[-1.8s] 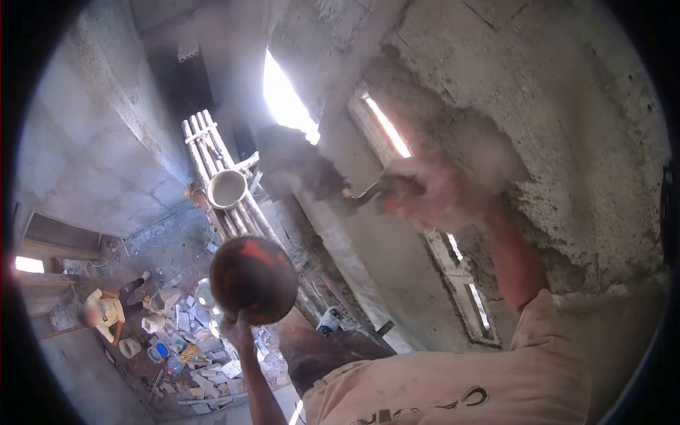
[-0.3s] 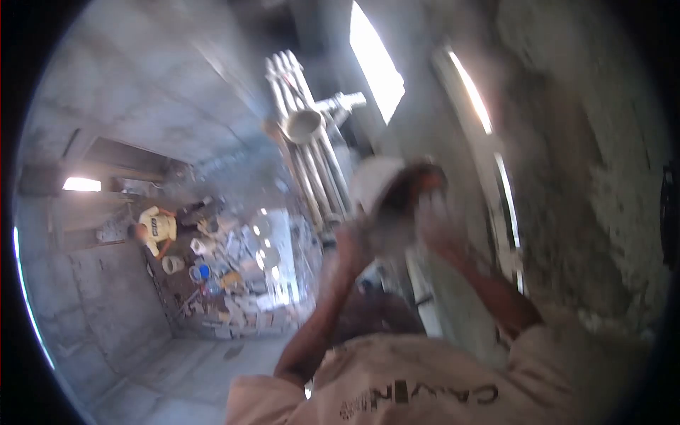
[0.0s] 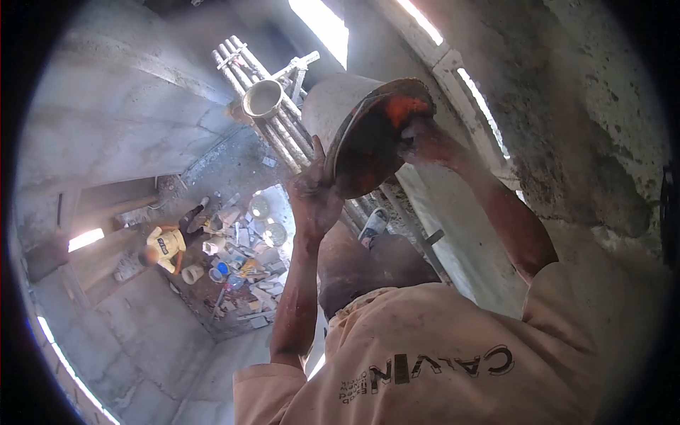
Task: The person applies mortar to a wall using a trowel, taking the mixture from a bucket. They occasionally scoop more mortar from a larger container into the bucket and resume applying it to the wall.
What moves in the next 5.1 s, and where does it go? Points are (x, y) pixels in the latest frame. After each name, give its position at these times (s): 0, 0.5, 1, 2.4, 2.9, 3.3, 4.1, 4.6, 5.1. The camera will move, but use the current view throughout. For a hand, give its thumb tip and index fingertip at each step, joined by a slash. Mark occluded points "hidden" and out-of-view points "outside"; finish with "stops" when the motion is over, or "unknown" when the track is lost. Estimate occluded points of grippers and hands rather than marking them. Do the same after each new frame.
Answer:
wooden-handled steel trowel: (364, 136) (365, 119) (272, 6) outside (523, 28) (367, 156) (408, 170) (418, 166) (368, 93)
white bucket with orange interior: (370, 136) (354, 118) (252, 196) (247, 194) (259, 194) (333, 147) (397, 155) (415, 143) (308, 122)
left hand: (342, 173)/(328, 146) (328, 155)/(329, 151) (243, 224)/(242, 225) (233, 220)/(231, 227) (247, 219)/(245, 218) (307, 173)/(304, 173) (357, 175)/(352, 167) (366, 174)/(359, 142) (292, 153)/(294, 151)
right hand: (399, 149)/(401, 139) (386, 132)/(400, 140) outside outside (497, 11)/(513, 44) (387, 175)/(389, 163) (420, 176)/(427, 166) (422, 162)/(424, 164) (388, 112)/(399, 118)

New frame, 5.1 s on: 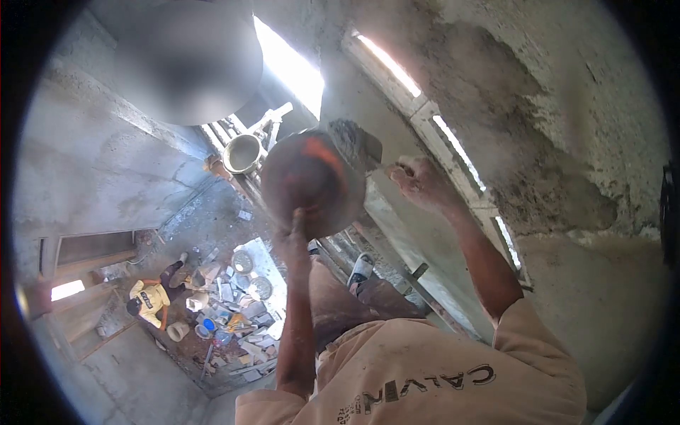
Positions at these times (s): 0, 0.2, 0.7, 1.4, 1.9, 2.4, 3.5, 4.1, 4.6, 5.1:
wooden-handled steel trowel: (370, 157) (334, 104) (402, 67) (332, 195) (351, 244) (459, 144) (432, 304) (365, 239) (293, 240) (288, 250)
white bucket with orange interior: (312, 185) (249, 213) (208, 246) (303, 193) (297, 217) (275, 319) (256, 313) (236, 266) (238, 250) (237, 249)
left hand: (301, 215)/(301, 213) (247, 243)/(248, 240) (217, 280)/(218, 285) (291, 223)/(286, 227) (281, 249)/(287, 248) (270, 331)/(269, 335) (265, 333)/(266, 337) (251, 296)/(253, 300) (247, 273)/(247, 281) (230, 264)/(232, 267)
right hand: (389, 173)/(397, 177) (355, 122)/(367, 115) (404, 70)/(406, 83) (347, 198)/(349, 192) (381, 255)/(384, 248) (457, 146)/(449, 149) (435, 307)/(438, 310) (369, 246)/(374, 246) (299, 245)/(302, 245) (292, 254)/(298, 253)

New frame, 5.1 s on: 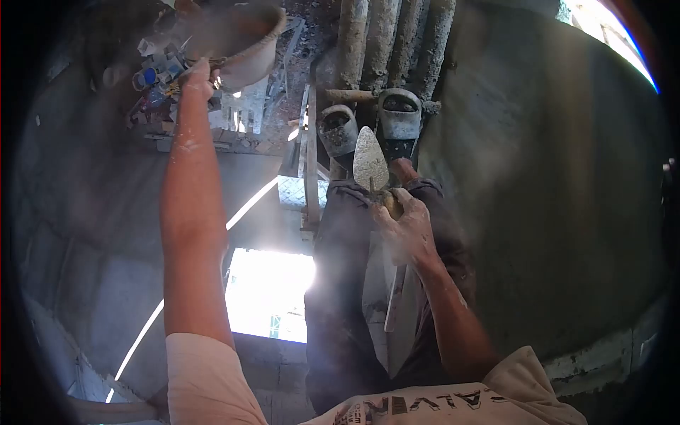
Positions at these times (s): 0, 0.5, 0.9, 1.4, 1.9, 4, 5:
wooden-handled steel trowel: (372, 175) (371, 164) (387, 188) (451, 284) hidden (429, 379) (453, 238)
white bucket with orange interior: (239, 42) (211, 19) outside outside outside outside hidden
left hand: (205, 54)/(204, 60) (207, 38)/(215, 41) (320, 223)/(313, 221) (359, 283)/(343, 273) (361, 206)/(358, 206) (297, 293)/(293, 286) (262, 131)/(262, 130)
right hand: (378, 207)/(385, 205) (379, 199)/(386, 197) (392, 232)/(399, 223) (457, 299)/(460, 293) (457, 278)/(462, 270) (440, 397)/(446, 398) (452, 282)/(453, 282)

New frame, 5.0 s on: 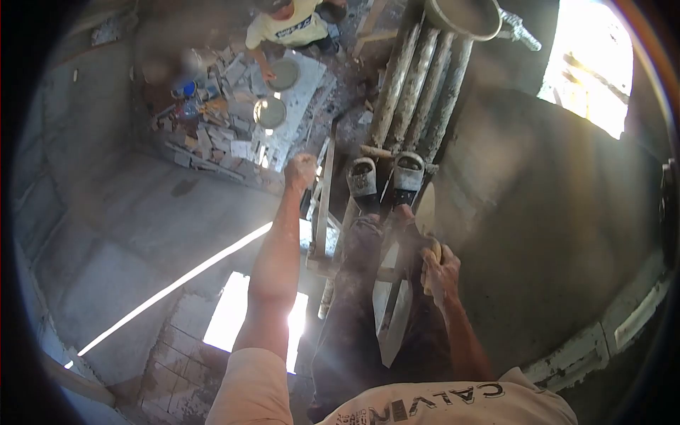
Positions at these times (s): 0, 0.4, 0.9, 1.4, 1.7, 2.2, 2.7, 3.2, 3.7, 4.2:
wooden-handled steel trowel: (427, 225) (395, 176) (419, 170) (421, 199) (446, 243) (470, 272) (453, 251) (442, 211) (439, 190) (444, 216)
mortar bucket with wire handle: (283, 73) (283, 73) (311, 113) (325, 148) (378, 154) (436, 117) (438, 92) (438, 101) stops
white bucket of dark mortar: (270, 112) (270, 112) (270, 112) (270, 112) (270, 112) (270, 112) (270, 112) (270, 112) (294, 107) (310, 132)
left hand: (315, 159)/(313, 159) (312, 127)/(301, 128) (302, 111)/(299, 115) (333, 146)/(333, 156) (394, 157)/(396, 168) (462, 113)/(456, 126) (454, 93)/(447, 97) (314, 152)/(314, 152) (306, 107)/(307, 105) (323, 148)/(323, 150)
right hand: (427, 251)/(428, 254) (403, 199)/(403, 198) (425, 188)/(425, 187) (416, 221)/(416, 222) (437, 266)/(436, 266) (458, 292)/(458, 292) (444, 272)/(445, 272) (439, 231)/(438, 234) (439, 207)/(442, 205) (441, 236)/(440, 236)

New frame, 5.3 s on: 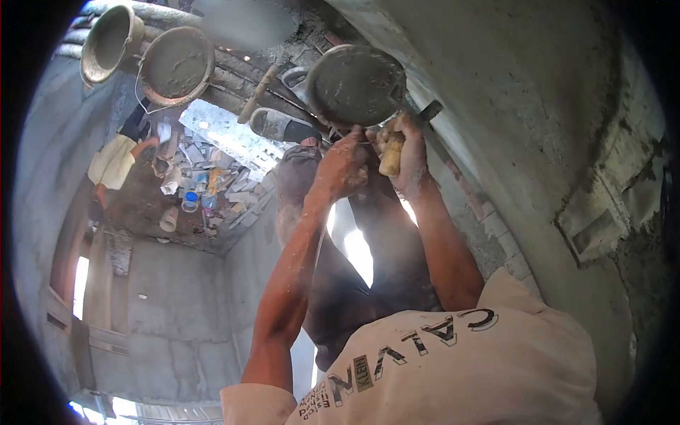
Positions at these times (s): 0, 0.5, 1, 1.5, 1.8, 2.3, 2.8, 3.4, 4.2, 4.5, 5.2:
wooden-handled steel trowel: (395, 133) (463, 150) (464, 159) (439, 187) (416, 186) (436, 199) (434, 197) (266, 83) (206, 83) (197, 90) hidden
mortar bucket with wire handle: (176, 66) (176, 66) (176, 66) (176, 66) (176, 66) (176, 66) (184, 66) (205, 70) stops
white bucket of dark mortar: (356, 87) (433, 128) (435, 144) (422, 178) (409, 176) (402, 179) (402, 179) (402, 179) (402, 179) (402, 179) hidden
left hand: (363, 162)/(359, 136) (216, 191)/(216, 186) (242, 282)/(244, 284) (311, 182)/(307, 178) (304, 176)/(301, 174) (231, 133)/(230, 136) (161, 79)/(171, 73) (192, 133)/(193, 136) (292, 159)/(294, 152) (291, 189)/(287, 179) (221, 244)/(225, 236)
right hand: (397, 118)/(387, 121) (469, 150)/(464, 161) (460, 177)/(454, 176) (429, 202)/(430, 200) (416, 201)/(416, 202) (437, 219)/(437, 221) (436, 219)/(438, 223) (290, 94)/(289, 84) (223, 85)/(233, 77) (237, 101)/(238, 97) unknown

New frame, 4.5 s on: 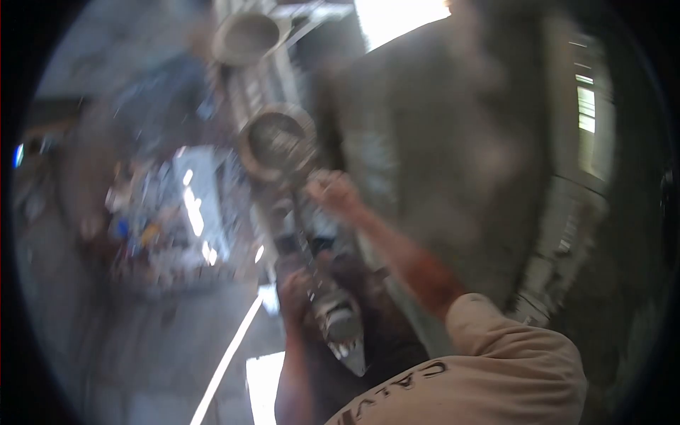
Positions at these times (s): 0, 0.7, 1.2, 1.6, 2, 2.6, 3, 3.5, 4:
left hand: (305, 283)/(304, 274) (245, 289)/(249, 285) (237, 353)/(242, 353) (228, 361)/(233, 362) (233, 361)/(237, 361) (224, 343)/(228, 343) (231, 354)/(235, 353) (247, 347)/(250, 344) (237, 344)/(242, 344)

